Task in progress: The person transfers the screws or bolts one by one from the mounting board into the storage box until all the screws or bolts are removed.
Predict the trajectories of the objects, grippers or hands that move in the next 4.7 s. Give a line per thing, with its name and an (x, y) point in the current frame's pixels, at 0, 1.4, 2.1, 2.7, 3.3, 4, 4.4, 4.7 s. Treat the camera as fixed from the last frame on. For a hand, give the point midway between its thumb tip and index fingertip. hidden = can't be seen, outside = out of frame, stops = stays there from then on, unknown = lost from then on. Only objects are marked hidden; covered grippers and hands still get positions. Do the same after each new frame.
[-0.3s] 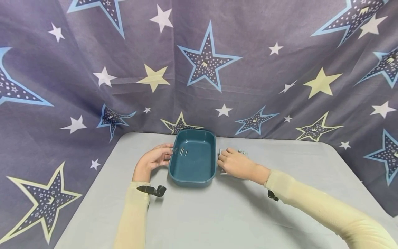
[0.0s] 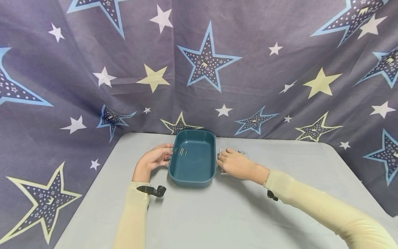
right hand: (216, 164) (219, 163) (218, 163) (218, 163) (217, 163) (217, 156) (212, 149) (206, 148)

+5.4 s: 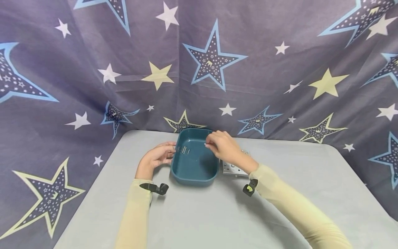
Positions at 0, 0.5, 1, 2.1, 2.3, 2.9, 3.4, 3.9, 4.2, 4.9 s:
small silver screw: (206, 144) (200, 143) (195, 144) (192, 148) (193, 149) (193, 149) (192, 149) stops
right hand: (201, 145) (195, 142) (190, 141) (189, 144) (191, 144) (191, 142) (189, 142) (189, 144) stops

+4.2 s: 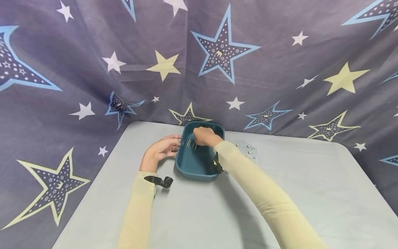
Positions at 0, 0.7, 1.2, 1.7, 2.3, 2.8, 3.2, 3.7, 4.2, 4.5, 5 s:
right hand: (192, 140) (193, 139) (197, 137) (201, 138) (211, 135) (225, 139) (232, 143) (235, 152) (236, 155) stops

